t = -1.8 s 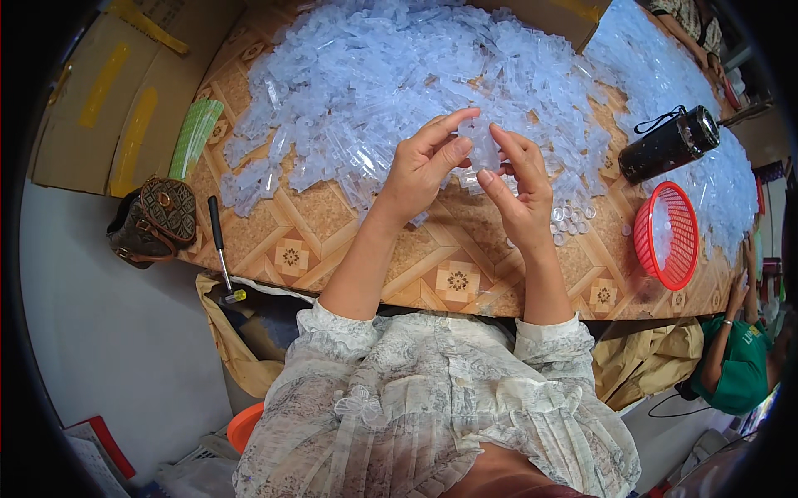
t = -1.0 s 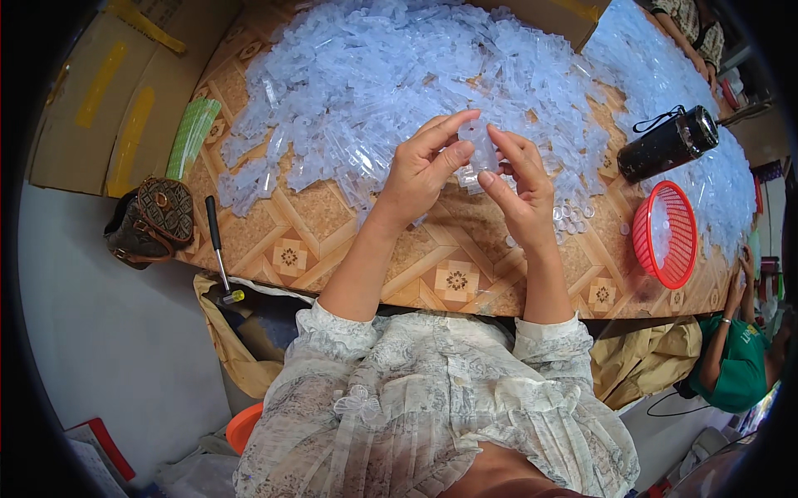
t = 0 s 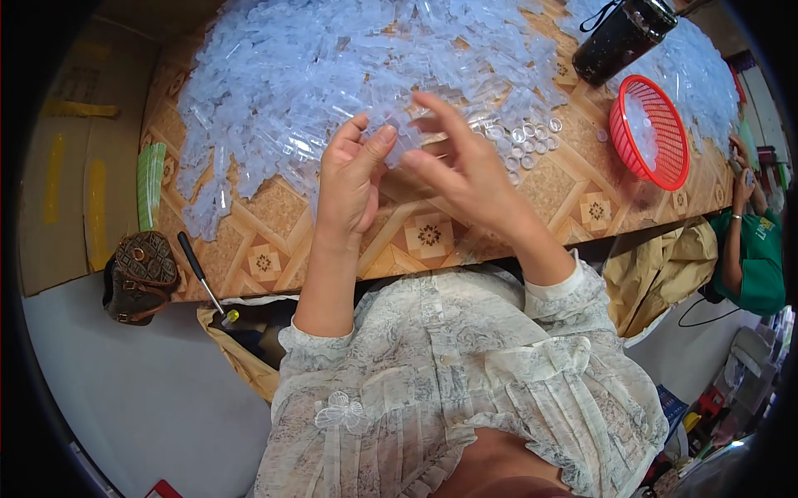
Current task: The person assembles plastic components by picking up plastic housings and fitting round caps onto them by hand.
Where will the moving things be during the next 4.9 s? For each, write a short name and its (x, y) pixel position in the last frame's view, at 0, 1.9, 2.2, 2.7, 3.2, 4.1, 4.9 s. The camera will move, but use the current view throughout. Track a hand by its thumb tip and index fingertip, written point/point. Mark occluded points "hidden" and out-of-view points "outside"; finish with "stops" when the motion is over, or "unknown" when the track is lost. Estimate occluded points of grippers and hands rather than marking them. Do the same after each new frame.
stack of translucent plastic housings: (393, 134) (424, 152) (422, 152) (428, 151) (388, 163) (340, 180) (385, 177)
small stack of translucent plastic housings: hidden (320, 210) (320, 210) (320, 210) (327, 201) (322, 195) (339, 257)
left hand: (384, 128)/(385, 107) (402, 170)/(411, 139) (406, 170)/(410, 155) (412, 172)/(415, 139) (343, 213)/(304, 194) (345, 185)/(329, 166) (326, 254)/(344, 234)
right hand: (418, 149)/(420, 108) (440, 165)/(437, 136) (436, 169)/(425, 138) (442, 164)/(426, 137) (391, 153)/(386, 154) (363, 187)/(362, 161) (395, 182)/(389, 165)

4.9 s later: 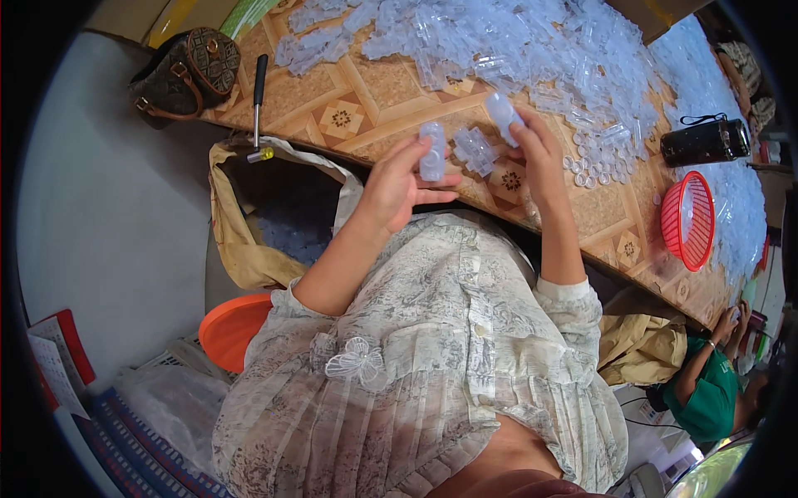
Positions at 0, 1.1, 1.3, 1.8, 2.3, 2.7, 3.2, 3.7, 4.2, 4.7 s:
stack of translucent plastic housings: (504, 117) (313, 218) (307, 224) hidden hidden hidden hidden hidden hidden hidden
bunch of clear plastic housings: hidden hidden hidden hidden hidden (530, 114) (535, 116) (540, 110) (538, 105) (550, 114)
left hand: (422, 140)/(439, 139) (289, 216)/(305, 206) (290, 227)/(312, 218) (414, 97)/(414, 81) (515, 94)/(506, 53) (539, 117)/(537, 93) (520, 104)/(532, 90) (525, 99)/(535, 88) (525, 95)/(533, 81) (532, 120)/(536, 90)
right hand: (516, 123)/(508, 113) (323, 225)/(313, 194) (314, 241)/(307, 200) (513, 131)/(506, 119) (593, 158)/(597, 150) (583, 138)/(589, 130) (576, 130)/(586, 118) (592, 124)/(595, 110) (581, 135)/(584, 122) (560, 132)/(575, 109)

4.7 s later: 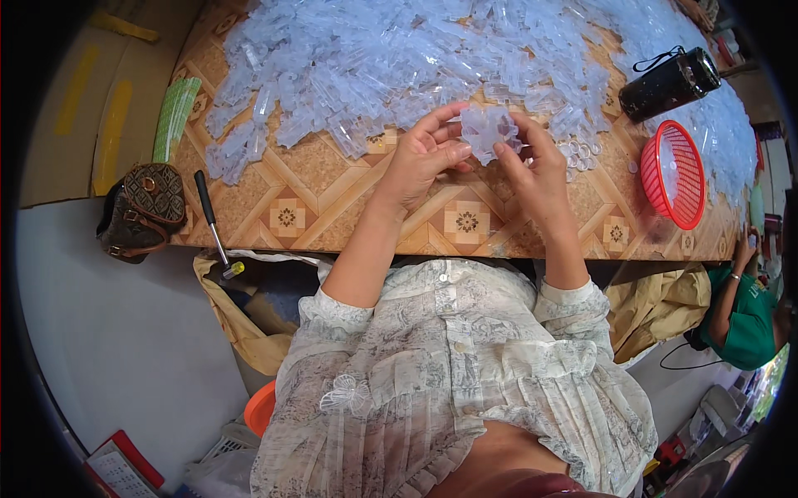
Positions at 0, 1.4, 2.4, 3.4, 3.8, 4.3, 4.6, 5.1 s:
bunch of clear plastic housings: (486, 131) (509, 118) (502, 114) (527, 110) (527, 92) (513, 91) (503, 91) (487, 109)
left hand: (467, 148)/(464, 107) (438, 95)/(435, 73) (466, 140)/(476, 106) (416, 76)/(404, 51) (454, 75)/(475, 59) (476, 67)/(462, 47) (487, 77)/(480, 62) (470, 80)/(479, 78)
right hand: (503, 147)/(511, 114) (511, 129)/(517, 101) (498, 129)/(512, 97) (529, 119)/(532, 96) (541, 89)/(535, 74) (523, 92)/(520, 73) (517, 93)/(513, 73) (524, 97)/(527, 68)

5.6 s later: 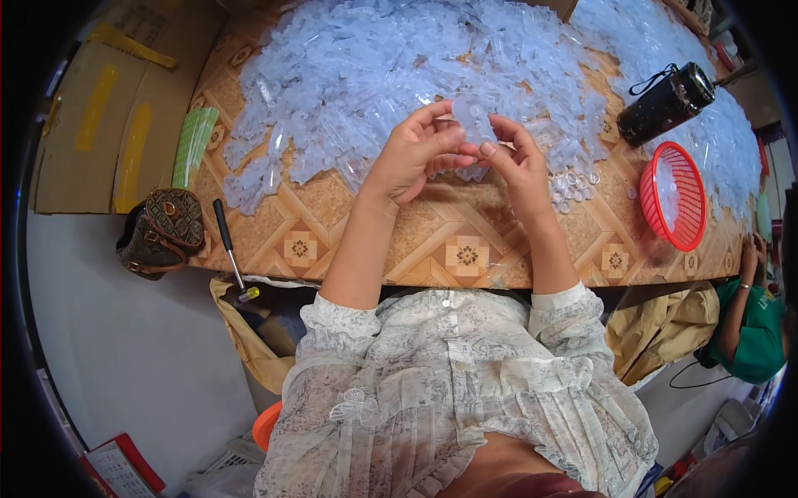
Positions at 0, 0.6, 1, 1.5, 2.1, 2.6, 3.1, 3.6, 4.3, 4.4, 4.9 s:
bunch of clear plastic housings: (474, 127) (495, 134) (491, 140) (506, 127) (498, 128) (489, 126) (498, 125) (506, 122) (509, 129) (481, 134) (477, 131)
left hand: (454, 123)/(459, 109) (417, 110)/(387, 81) (433, 77)/(439, 61) (456, 126)/(456, 106) (487, 153)/(481, 128) (467, 135)/(453, 110) (443, 65)/(435, 46) (452, 92)/(452, 77) (455, 126)/(455, 108) (457, 125)/(461, 113) (462, 127)/(459, 109)
right hand: (484, 145)/(490, 117) (502, 141)/(495, 116) (497, 146)/(491, 118) (510, 139)/(506, 111) (496, 143)/(505, 109) (483, 146)/(498, 111) (493, 139)/(505, 112) (503, 138)/(514, 110) (504, 142)/(518, 109) (487, 150)/(496, 117) (481, 153)/(492, 121)

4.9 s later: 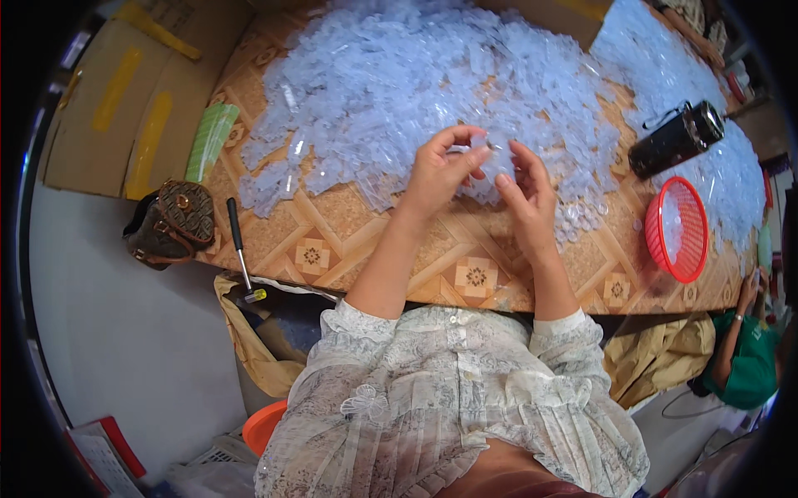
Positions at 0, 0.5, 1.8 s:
bunch of clear plastic housings: (496, 157) (515, 155) (560, 153)
left hand: (483, 153)/(481, 134) (405, 66)/(400, 47) (437, 113)/(426, 86)
right hand: (499, 178)/(511, 148) (506, 167)/(526, 139) (554, 150)/(565, 134)

